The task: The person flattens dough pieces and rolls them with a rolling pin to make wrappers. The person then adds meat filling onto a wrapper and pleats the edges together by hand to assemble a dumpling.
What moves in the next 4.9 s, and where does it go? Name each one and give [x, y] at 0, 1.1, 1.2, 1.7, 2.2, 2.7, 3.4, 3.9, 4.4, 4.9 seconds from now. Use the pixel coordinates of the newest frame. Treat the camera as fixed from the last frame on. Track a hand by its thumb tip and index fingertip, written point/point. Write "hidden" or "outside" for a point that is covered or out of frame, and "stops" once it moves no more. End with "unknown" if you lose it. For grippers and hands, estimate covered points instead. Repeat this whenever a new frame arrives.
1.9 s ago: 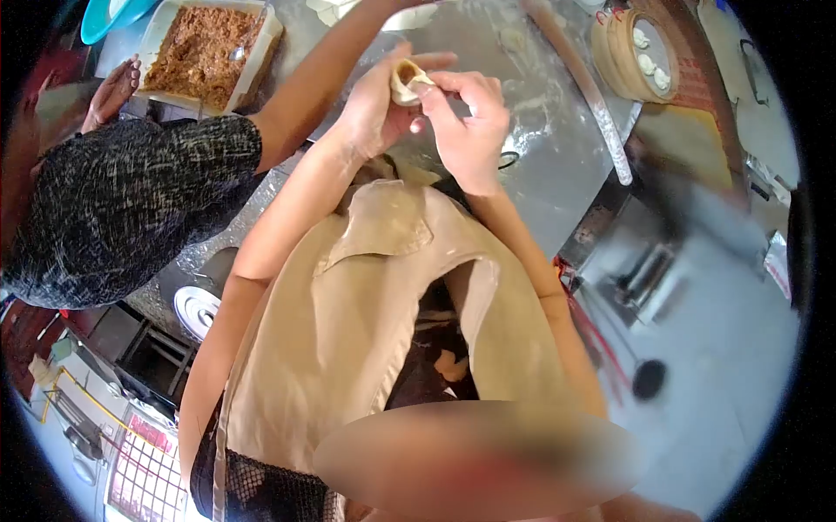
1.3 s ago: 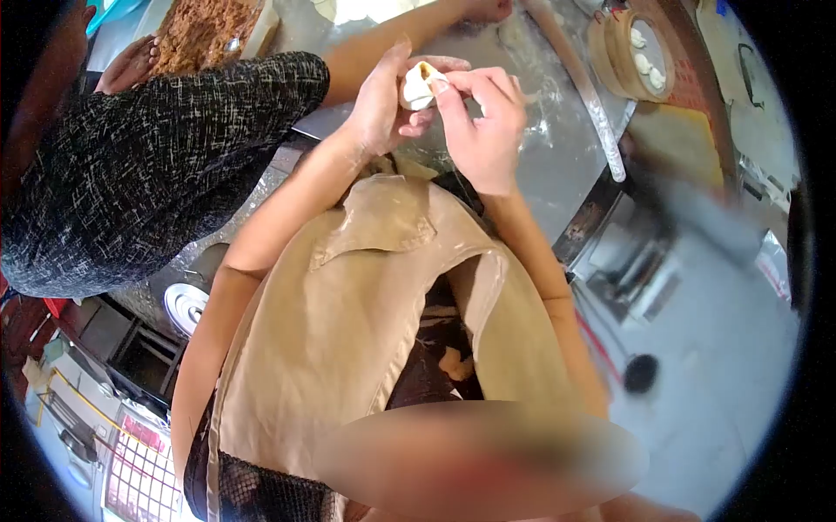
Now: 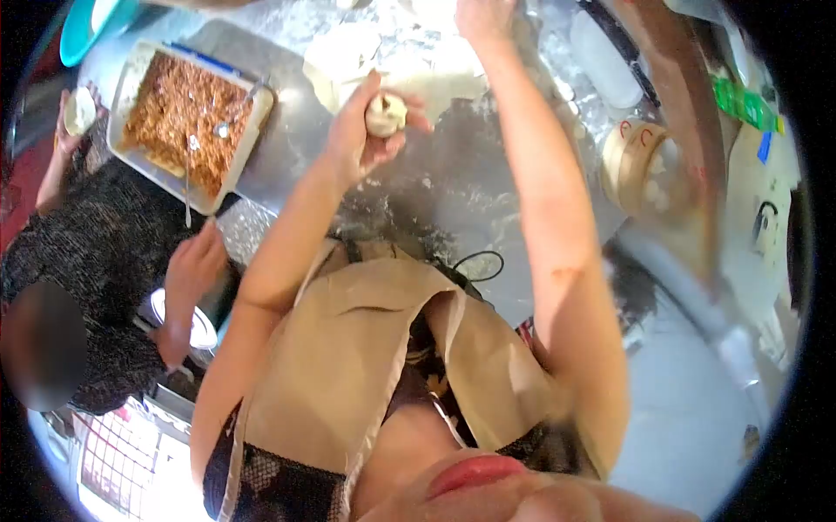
pleated white dumpling: [385, 115] [356, 271] [356, 282] [357, 311] [367, 305] [363, 313] [365, 256] [366, 264] [378, 271] [396, 292]
left hand: [372, 74]/[417, 103] [362, 237]/[394, 257] [360, 244]/[392, 264] [344, 285]/[402, 304] [347, 263]/[394, 291] [372, 269]/[395, 304] [339, 213]/[396, 227] [357, 216]/[394, 242] [358, 219]/[406, 255] [412, 239]/[435, 265]
right hand: [465, 3]/[467, 7] [378, 280]/[376, 284] [375, 291]/[373, 296] [379, 323]/[381, 320] [396, 314]/[389, 319] [393, 317]/[370, 320] [375, 283]/[385, 279] [380, 288]/[382, 289] [391, 288]/[400, 291] [393, 316]/[410, 312]

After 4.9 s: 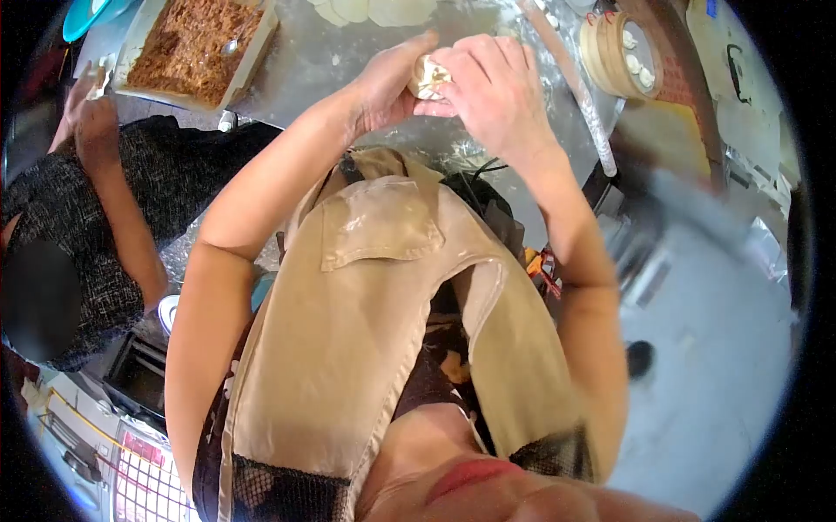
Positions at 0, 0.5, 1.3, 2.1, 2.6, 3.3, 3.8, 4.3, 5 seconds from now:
pleated white dumpling: [430, 78] [524, 80] hidden [513, 78] stops
round dumpling wrapper: hidden hidden [376, 21] [231, 150] [226, 150] [205, 131] [220, 82] [204, 104] [289, 71]
long metal spoon: hidden hidden [241, 14] [196, 80] [245, 64] [243, 58] [248, 87] [233, 45] [155, 91]
left hand: [434, 34]/[460, 63] [414, 46]/[407, 44] [367, 35]/[362, 22] [221, 153]/[225, 140] [216, 149]/[218, 138] [182, 139]/[191, 117] [190, 95]/[204, 64] [172, 114]/[189, 86] [277, 60]/[288, 43]
right hand: [432, 102]/[450, 72] [542, 88]/[539, 82] outside [207, 80]/[201, 77] [241, 54]/[242, 60] [264, 29]/[258, 42] [281, 118]/[260, 110] [233, 59]/[215, 56] [324, 52]/[328, 45]

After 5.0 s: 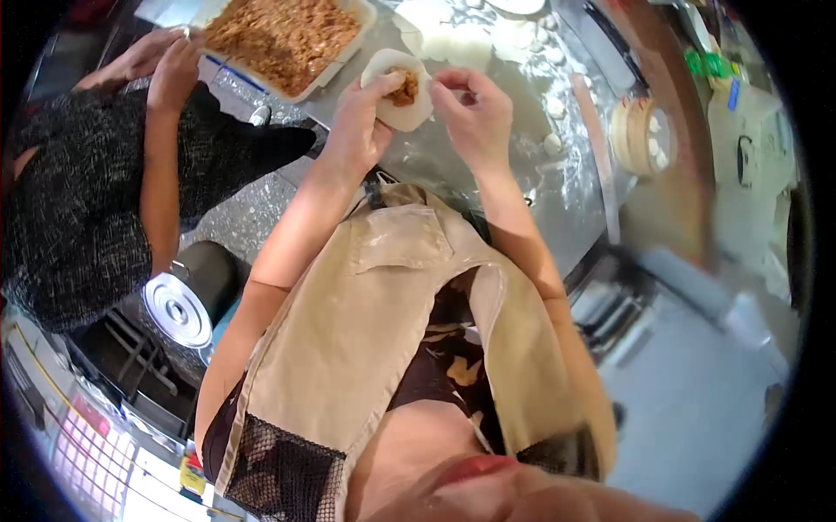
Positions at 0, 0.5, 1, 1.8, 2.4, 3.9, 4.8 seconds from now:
round dumpling wrapper: [398, 90] [462, 107] [477, 110] [478, 116] [500, 106] [487, 102] [496, 105]
left hand: [393, 76]/[402, 64] [463, 90]/[471, 83] [481, 96]/[485, 92] [487, 101]/[488, 101] [490, 103]/[508, 93] [478, 97]/[484, 88] [470, 98]/[489, 97]
right hand: [438, 86]/[439, 80] [492, 113]/[495, 108] [510, 113]/[513, 104] [504, 124]/[511, 114] [524, 118]/[537, 112] [505, 123]/[518, 108] [511, 122]/[517, 119]

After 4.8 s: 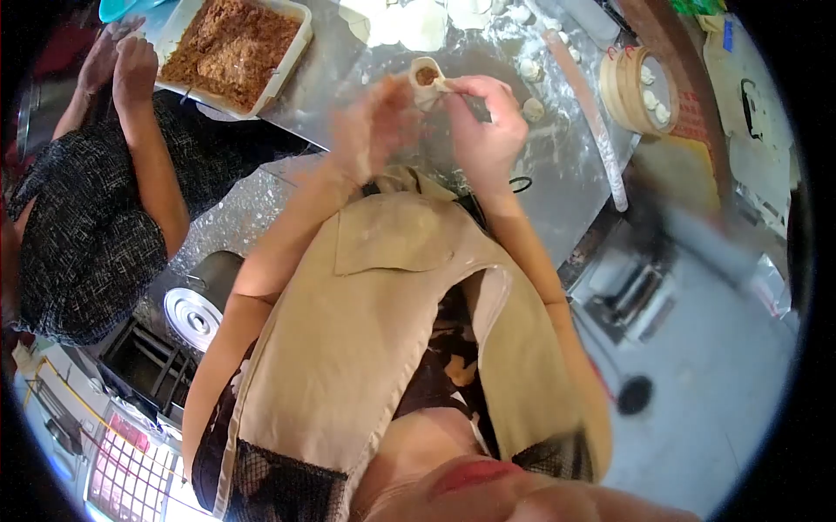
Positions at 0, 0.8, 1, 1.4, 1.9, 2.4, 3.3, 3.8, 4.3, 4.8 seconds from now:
round dumpling wrapper: [426, 80] [413, 90] [418, 87] [418, 87] [407, 87] [400, 95] [408, 94] [402, 108] [399, 88] [406, 80]
left hand: [396, 79]/[424, 73] [408, 85]/[412, 77] [405, 82]/[412, 71] [409, 81]/[409, 54] [377, 56]/[412, 63] [395, 65]/[414, 90] [395, 55]/[428, 86] [403, 53]/[425, 97] [377, 38]/[430, 81] [366, 35]/[428, 64]
right hand: [449, 95]/[451, 90] [432, 101]/[430, 95] [433, 99]/[429, 93] [433, 98]/[431, 90] [424, 98]/[433, 90] [418, 99]/[416, 90] [431, 95]/[428, 83] [425, 107]/[412, 92] [440, 91]/[440, 66] [416, 89]/[423, 82]

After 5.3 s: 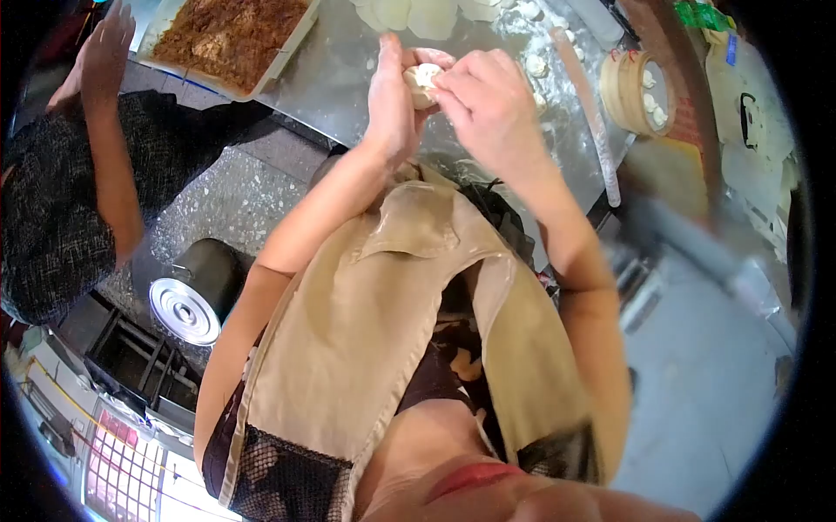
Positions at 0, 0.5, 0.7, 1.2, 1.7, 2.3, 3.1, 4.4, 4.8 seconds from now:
round dumpling wrapper: [423, 84] [437, 72] [440, 68] [448, 71] [438, 81] [387, 86] [393, 71] [506, 70] [506, 70]
left hand: [381, 38]/[444, 61] [389, 20]/[453, 43] [394, 16]/[460, 44] [422, 14]/[479, 49] [426, 23]/[458, 57] [350, 47]/[400, 65] [347, 42]/[403, 53] [438, 14]/[432, 7] outside
right hand: [441, 95]/[446, 89] [480, 84]/[485, 73] [468, 85]/[475, 72] [474, 76]/[476, 63] [467, 87]/[470, 82] [401, 95]/[400, 79] [397, 89]/[407, 85] [504, 64]/[519, 52] outside/[499, 9]

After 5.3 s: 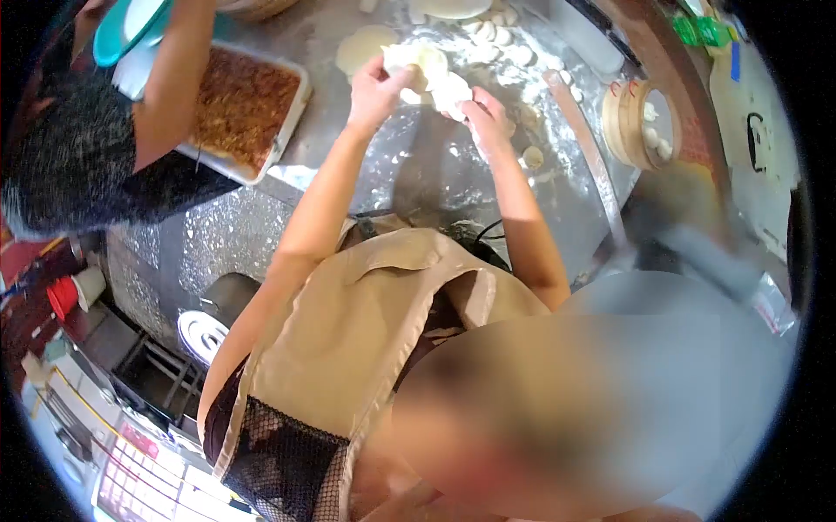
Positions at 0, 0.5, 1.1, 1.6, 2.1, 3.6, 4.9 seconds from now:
round dumpling wrapper: [411, 65] [284, 206] [227, 230] [221, 224] [236, 173] [263, 192] [443, 200]
round dumpling wrapper: [451, 95] [404, 133] [404, 133] [404, 133] [404, 133] hidden hidden
long metal spoon: [201, 149] [201, 149] [264, 153] [270, 150] [241, 198] hidden hidden
left hand: [413, 71]/[409, 68] [304, 205]/[291, 196] [239, 226]/[236, 210] [224, 216]/[226, 198] [217, 173]/[233, 147] [238, 173]/[265, 157] [446, 171]/[449, 165]
right hand: [458, 99]/[452, 98] [290, 157]/[291, 128] [272, 147]/[270, 146] [285, 119]/[285, 127] [290, 224]/[266, 219] [300, 166]/[304, 153] [468, 188]/[476, 185]

